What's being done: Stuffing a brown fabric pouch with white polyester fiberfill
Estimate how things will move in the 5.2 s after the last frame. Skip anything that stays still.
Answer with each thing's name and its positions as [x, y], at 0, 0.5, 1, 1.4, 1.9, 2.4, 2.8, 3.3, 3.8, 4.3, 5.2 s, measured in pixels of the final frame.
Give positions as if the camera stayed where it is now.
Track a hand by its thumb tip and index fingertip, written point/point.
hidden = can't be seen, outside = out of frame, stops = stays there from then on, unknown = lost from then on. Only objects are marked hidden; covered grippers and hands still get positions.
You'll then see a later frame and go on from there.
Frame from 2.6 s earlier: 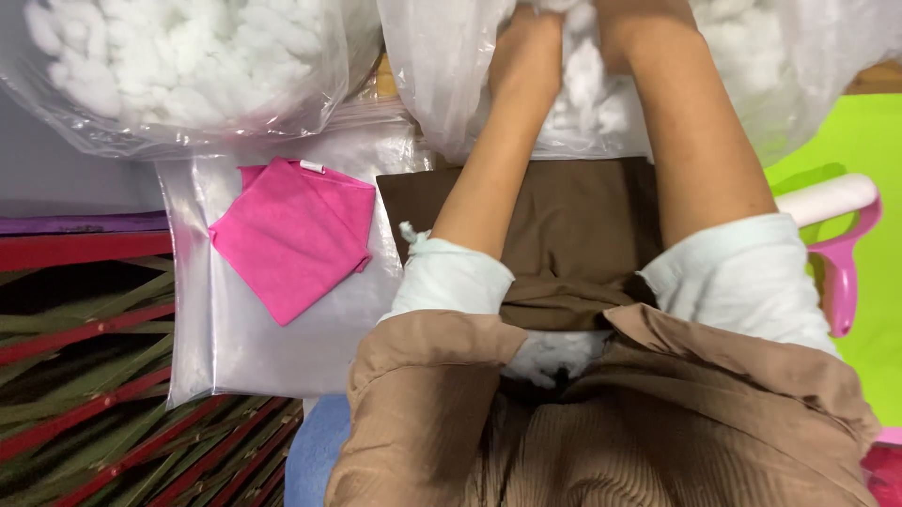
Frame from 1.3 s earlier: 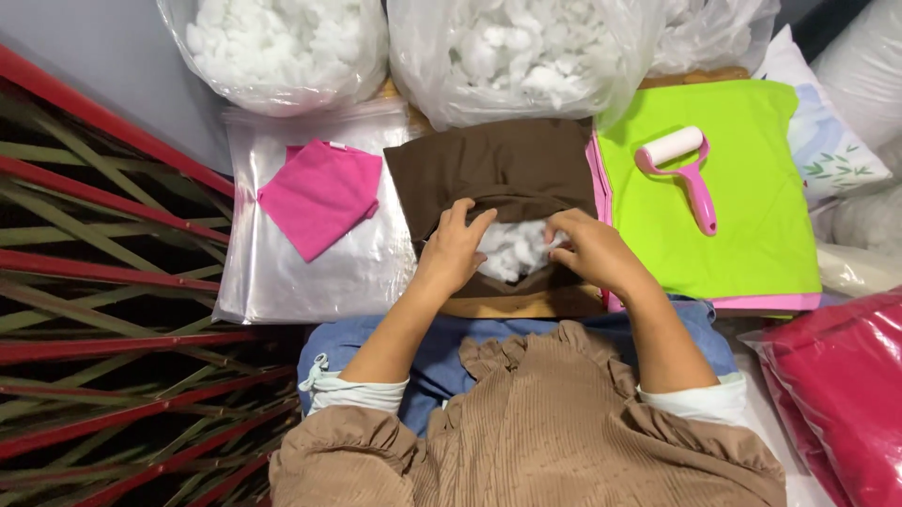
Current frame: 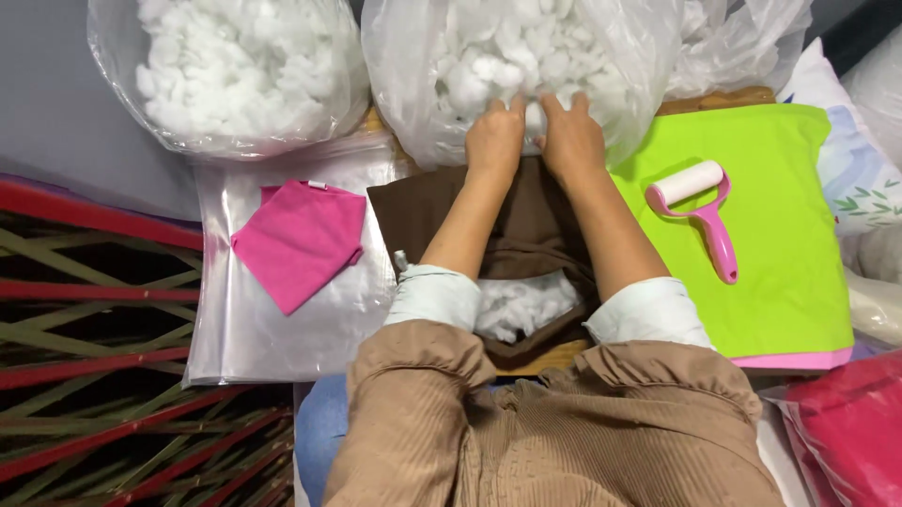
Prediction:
brown fabric pouch: [521, 246] [521, 246] [521, 246] [490, 255] [485, 266] [485, 266] [483, 271] [485, 270] [484, 262] stops
white fiberfill clump: [534, 118] [522, 217] [495, 333] [497, 312] hidden hidden hidden hidden hidden hidden hidden
left hand: [506, 125]/[516, 102] [490, 244]/[494, 238] [472, 339]/[465, 329] [463, 313]/[458, 301] [473, 332]/[469, 318] [494, 324]/[491, 330] [489, 335]/[469, 309] [440, 301]/[429, 299] [458, 305]/[450, 295] [487, 335]/[483, 306] [476, 80]/[470, 66]
right hand: [545, 140]/[547, 98] [558, 232]/[556, 217] [521, 349]/[510, 322] [533, 298]/[532, 298] [513, 334]/[501, 319] [545, 317]/[537, 306] [524, 332]/[522, 314] [569, 300]/[571, 279] [585, 269]/[588, 264] [539, 331]/[526, 300] [519, 59]/[527, 50]

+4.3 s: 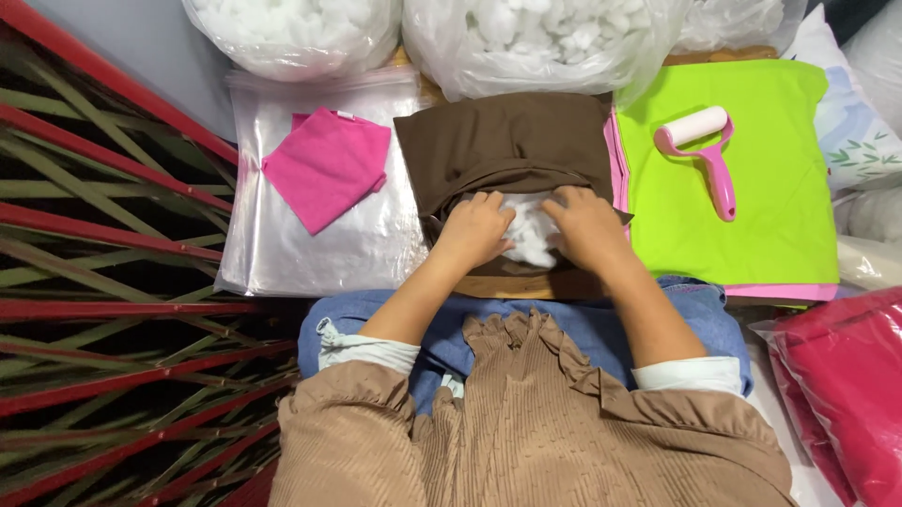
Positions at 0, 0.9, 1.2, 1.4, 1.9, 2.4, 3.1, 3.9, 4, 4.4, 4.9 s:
white fiberfill clump: hidden outside [565, 22] [541, 180] [510, 223] [507, 223] hidden hidden hidden hidden hidden
left hand: [507, 243]/[505, 215] outside [524, 64]/[527, 42] [506, 204]/[515, 182] [495, 236]/[481, 207] [470, 209]/[472, 214] [443, 218]/[428, 201] [417, 210]/[418, 206] [421, 209]/[419, 199] [506, 231]/[516, 208] [523, 232]/[522, 233]
right hand: [555, 241]/[546, 211] outside [592, 46]/[584, 32] [571, 200]/[563, 179] [521, 241]/[525, 196] [534, 207]/[534, 202] [601, 218]/[609, 196] [650, 197]/[654, 192] [644, 196]/[647, 188] [614, 199]/[620, 184] [582, 250]/[580, 234]

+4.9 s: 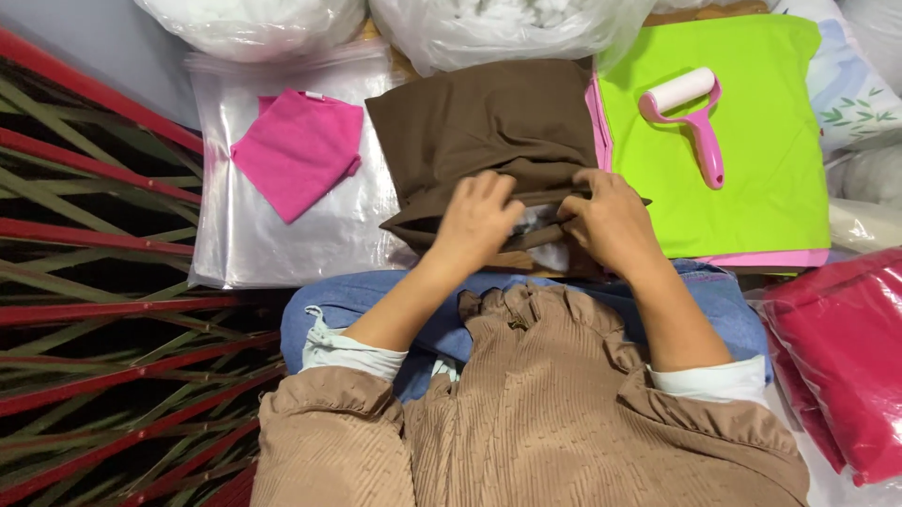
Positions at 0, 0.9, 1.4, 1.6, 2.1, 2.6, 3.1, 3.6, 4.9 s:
small white fiberfill tuft: [552, 255] [552, 255] [533, 231] [525, 221] [506, 197] hidden hidden hidden hidden
left hand: [509, 211]/[508, 212] [467, 164]/[471, 148] [546, 248]/[549, 250] [550, 245]/[549, 252] [465, 203]/[466, 199] [432, 190]/[435, 188] [479, 209]/[475, 185] [552, 240]/[548, 249] [550, 198]/[543, 218]
right hand: [572, 226]/[569, 210] [574, 153]/[558, 135] [567, 254]/[564, 243] [573, 252]/[568, 248] [532, 199]/[531, 190] [509, 214]/[506, 199] [544, 185]/[541, 168] [567, 252]/[572, 244] [562, 219]/[568, 220]

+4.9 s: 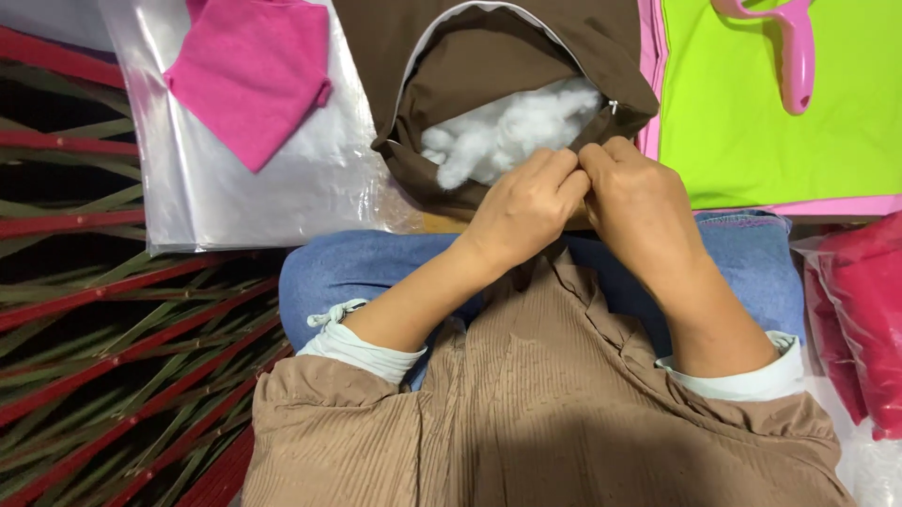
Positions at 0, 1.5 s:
left hand: [580, 166]/[569, 190] [459, 143]/[461, 76]
right hand: [589, 178]/[597, 180] [638, 122]/[606, 67]

